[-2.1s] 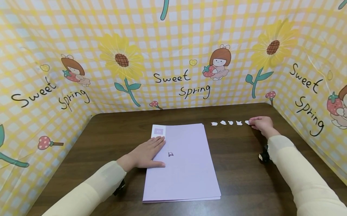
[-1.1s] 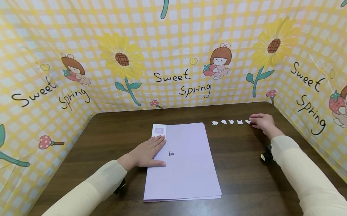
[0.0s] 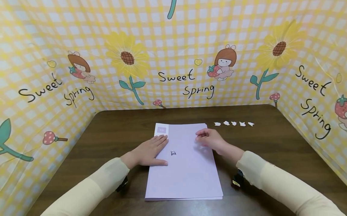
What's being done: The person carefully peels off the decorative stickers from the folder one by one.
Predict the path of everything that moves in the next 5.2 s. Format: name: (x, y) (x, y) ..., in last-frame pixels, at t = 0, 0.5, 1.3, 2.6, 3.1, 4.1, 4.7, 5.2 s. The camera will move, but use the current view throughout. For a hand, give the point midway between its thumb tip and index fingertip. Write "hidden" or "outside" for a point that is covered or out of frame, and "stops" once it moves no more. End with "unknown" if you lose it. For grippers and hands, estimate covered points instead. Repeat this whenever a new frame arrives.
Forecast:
dark cartoon sticker with white back: (173, 153) (173, 153) (173, 153) (173, 153) (173, 153) (174, 153) (175, 153) (181, 150)
right hand: (190, 137) (171, 147) (167, 152) (168, 153) (167, 152) (169, 153) (170, 151) (177, 148)

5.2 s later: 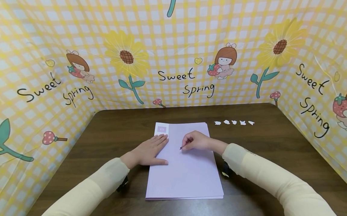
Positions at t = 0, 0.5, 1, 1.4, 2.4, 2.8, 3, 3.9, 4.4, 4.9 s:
dark cartoon sticker with white back: (181, 149) (190, 145) (200, 137) (220, 125) (258, 118) (260, 120) stops
right hand: (177, 148) (185, 144) (196, 137) (216, 126) (252, 119) (253, 121) stops

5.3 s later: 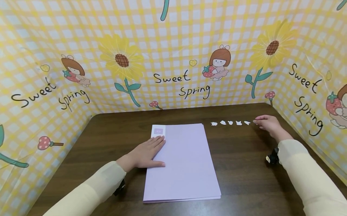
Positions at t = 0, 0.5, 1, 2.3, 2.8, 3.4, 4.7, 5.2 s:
lilac folder: (179, 158) (179, 158) (179, 158) (179, 158) (179, 158) (179, 156) (188, 148) (189, 139)
left hand: (160, 151) (158, 151) (155, 148) (143, 138) (141, 137) (143, 137) (167, 124) (175, 122)
right hand: (246, 120) (224, 122) (197, 135) (167, 162) unknown

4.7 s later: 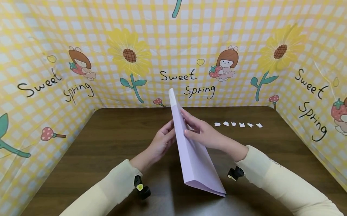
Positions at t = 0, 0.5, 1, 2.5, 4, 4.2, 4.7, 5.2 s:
lilac folder: (194, 147) (196, 138) (205, 137) (189, 143) (179, 151) (179, 152) (178, 154) (178, 155)
left hand: (174, 122) (183, 120) (192, 119) (162, 126) (145, 138) (145, 140) (145, 141) (144, 143)
right hand: (176, 119) (184, 105) (197, 102) (210, 115) (203, 134) (202, 136) (200, 139) (199, 141)

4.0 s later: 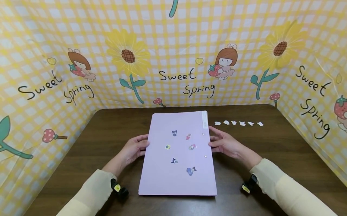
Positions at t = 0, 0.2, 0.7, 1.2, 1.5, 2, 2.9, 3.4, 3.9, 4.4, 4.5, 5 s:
left hand: (145, 138) (145, 140) (144, 141) (144, 143) (144, 143) (145, 144) (146, 145) (146, 140) (153, 146) (156, 149) unknown
right hand: (202, 134) (202, 135) (200, 139) (199, 141) (199, 141) (199, 142) (199, 141) (200, 136) (193, 132) (184, 136) (183, 137) (182, 139)

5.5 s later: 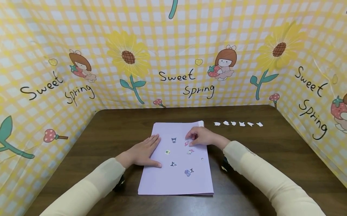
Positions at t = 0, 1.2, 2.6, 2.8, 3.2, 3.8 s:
pink cartoon sticker with white back: (187, 143) (187, 144) (191, 137) (195, 134) (205, 130) (220, 130)
right hand: (182, 141) (182, 143) (189, 135) (192, 133) (202, 130) (216, 129)

